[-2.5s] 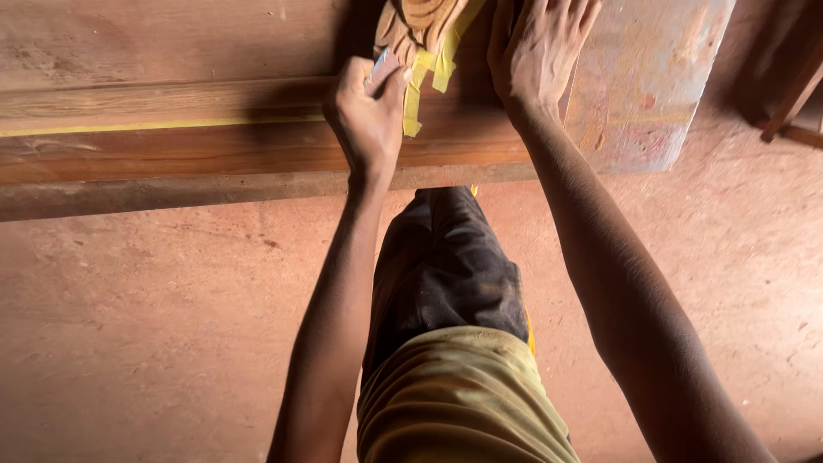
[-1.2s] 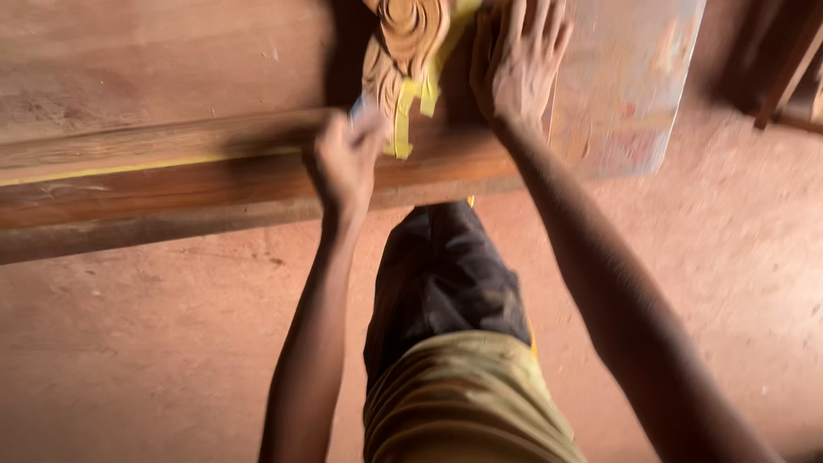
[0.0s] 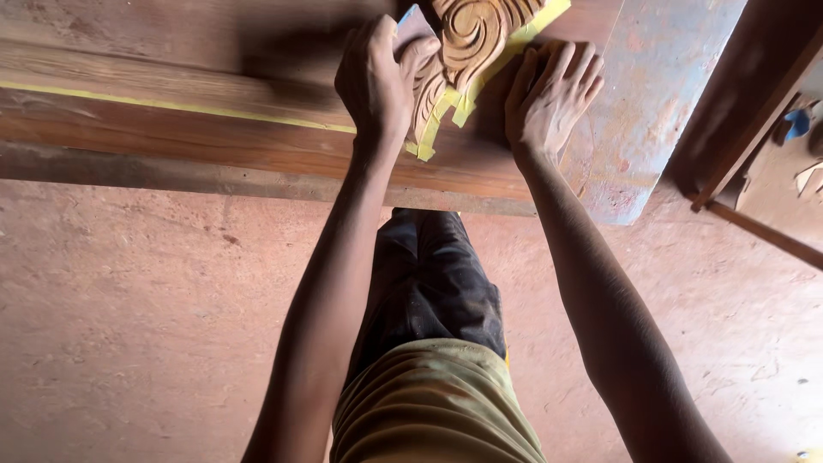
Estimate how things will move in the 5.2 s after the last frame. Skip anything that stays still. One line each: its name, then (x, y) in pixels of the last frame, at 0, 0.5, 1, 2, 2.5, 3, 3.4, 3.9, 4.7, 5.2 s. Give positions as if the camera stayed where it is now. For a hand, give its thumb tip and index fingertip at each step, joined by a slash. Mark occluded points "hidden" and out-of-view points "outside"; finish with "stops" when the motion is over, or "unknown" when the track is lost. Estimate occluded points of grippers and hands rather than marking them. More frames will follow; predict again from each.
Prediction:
small folded piece of sandpaper: (414, 27) (390, 99) (379, 90) (353, 69) (477, 140) (474, 69) (488, 51) (501, 50) (495, 64) (481, 68)
left hand: (418, 49)/(394, 45) (387, 114)/(382, 117) (410, 93)/(420, 49) (343, 84)/(341, 68) outside outside outside outside outside outside
right hand: (532, 51)/(573, 37) (529, 52)/(560, 45) (530, 50)/(557, 47) (527, 45)/(549, 50) (481, 131)/(474, 124) (480, 72)/(500, 55) (469, 60)/(514, 44) (488, 45)/(535, 32) (492, 55)/(535, 47) (472, 78)/(510, 63)

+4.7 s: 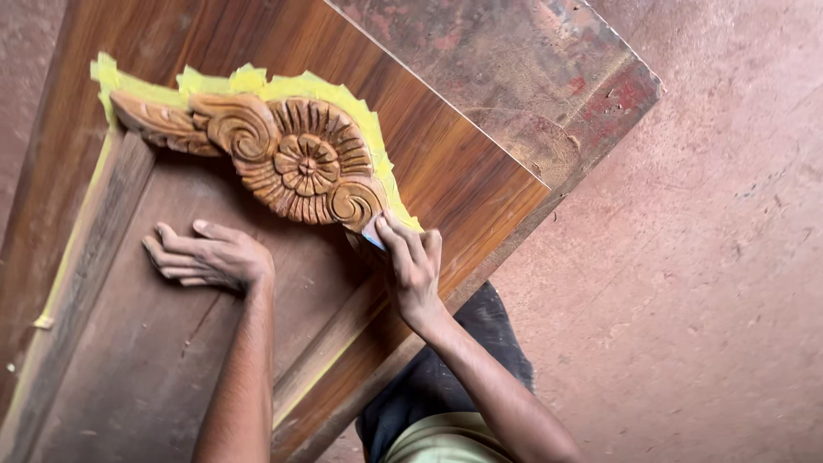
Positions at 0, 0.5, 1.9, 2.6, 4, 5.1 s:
small folded piece of sandpaper: (374, 233) (377, 233) (387, 184) (406, 221) (351, 182) (368, 169)
left hand: (193, 214)/(157, 221) (196, 218)/(163, 224) (199, 213)/(163, 220) (200, 211)/(169, 216) (197, 232)/(158, 233) (193, 230)/(154, 231)
right hand: (370, 225)/(379, 197) (382, 238)/(385, 210) (398, 197)/(394, 180) (420, 222)/(418, 201) (347, 205)/(382, 206) (364, 193)/(392, 201)

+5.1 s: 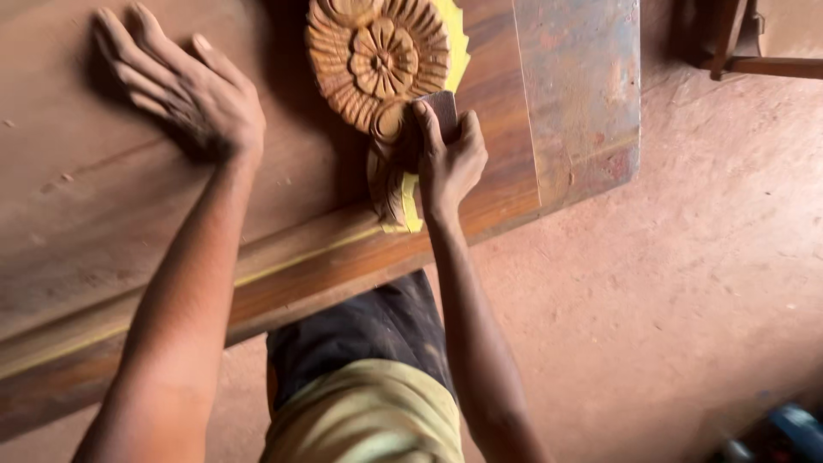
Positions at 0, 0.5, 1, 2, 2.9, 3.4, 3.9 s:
small folded piece of sandpaper: (438, 112) (425, 168) (411, 178) (437, 120) (425, 167) (437, 154) (437, 128)
left hand: (198, 60)/(143, 30) (201, 47)/(148, 25) (200, 47)/(142, 25) (201, 65)/(139, 42) (203, 57)/(151, 40) (195, 57)/(139, 30) (202, 58)/(157, 40)
right hand: (426, 131)/(438, 153) (406, 144)/(429, 161) (391, 145)/(421, 151) (428, 149)/(445, 175) (418, 166)/(430, 180) (427, 132)/(439, 139) (423, 128)/(431, 124)

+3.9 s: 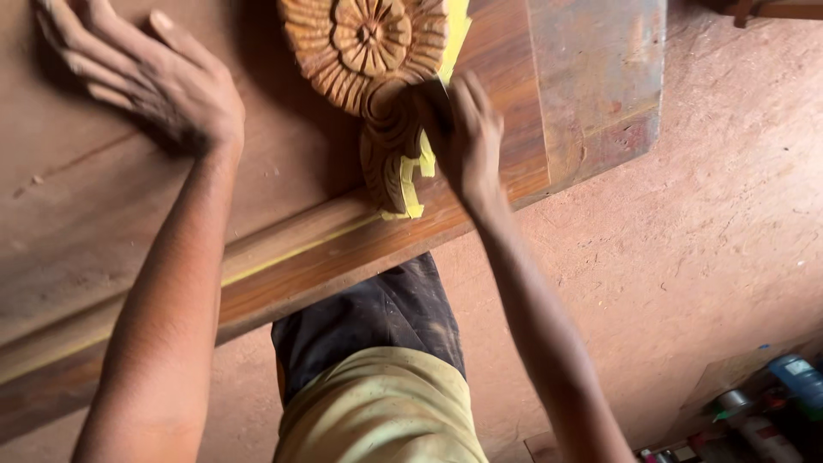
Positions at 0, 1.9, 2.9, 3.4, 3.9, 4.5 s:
small folded piece of sandpaper: (435, 100) (423, 126) (358, 216) (388, 146) (374, 127) (375, 117)
right hand: (420, 100)/(429, 96) (405, 112)/(410, 119) (427, 245)/(442, 184) (507, 68)/(529, 36) (502, 63)/(521, 36) (502, 58)/(521, 30)

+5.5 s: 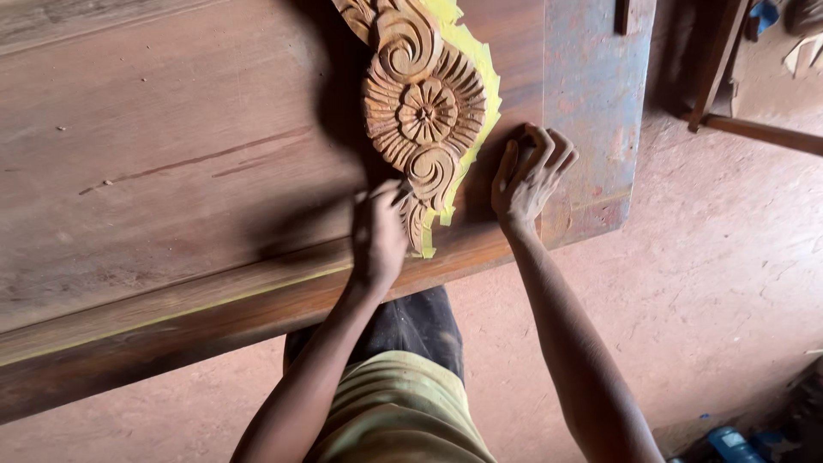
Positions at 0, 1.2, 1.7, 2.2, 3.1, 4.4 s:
small folded piece of sandpaper: (403, 192) (420, 189) (423, 158) (410, 146) hidden (395, 165)
left hand: (393, 194)/(392, 179) (419, 180)/(417, 181) (406, 173)/(409, 168) (413, 153)/(405, 150) (442, 135)/(427, 151) (409, 176)/(397, 189)

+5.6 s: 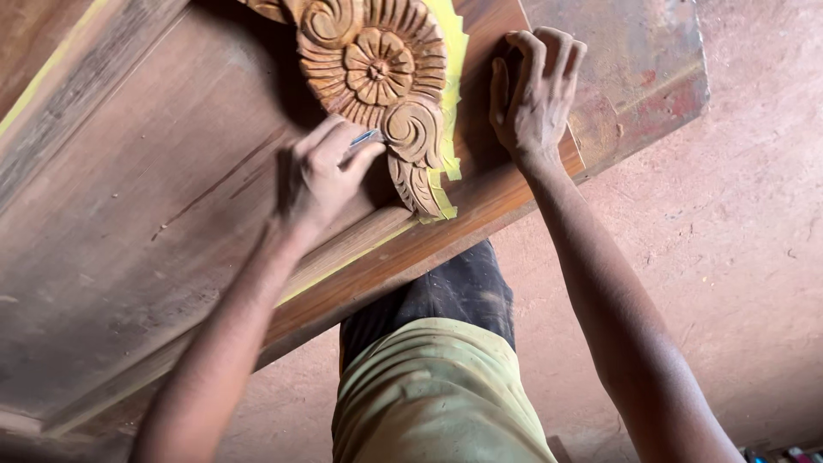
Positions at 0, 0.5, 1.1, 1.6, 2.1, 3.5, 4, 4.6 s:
small folded piece of sandpaper: (364, 138) (383, 146) (405, 153) (423, 159) (387, 130) (405, 134) (395, 132) (379, 151)
left hand: (377, 146)/(367, 144) (370, 144)/(372, 139) (435, 198)/(442, 200) (424, 149)/(419, 147) (409, 119)/(403, 127) (383, 121)/(393, 103) (405, 125)/(407, 92) (372, 152)/(373, 147)

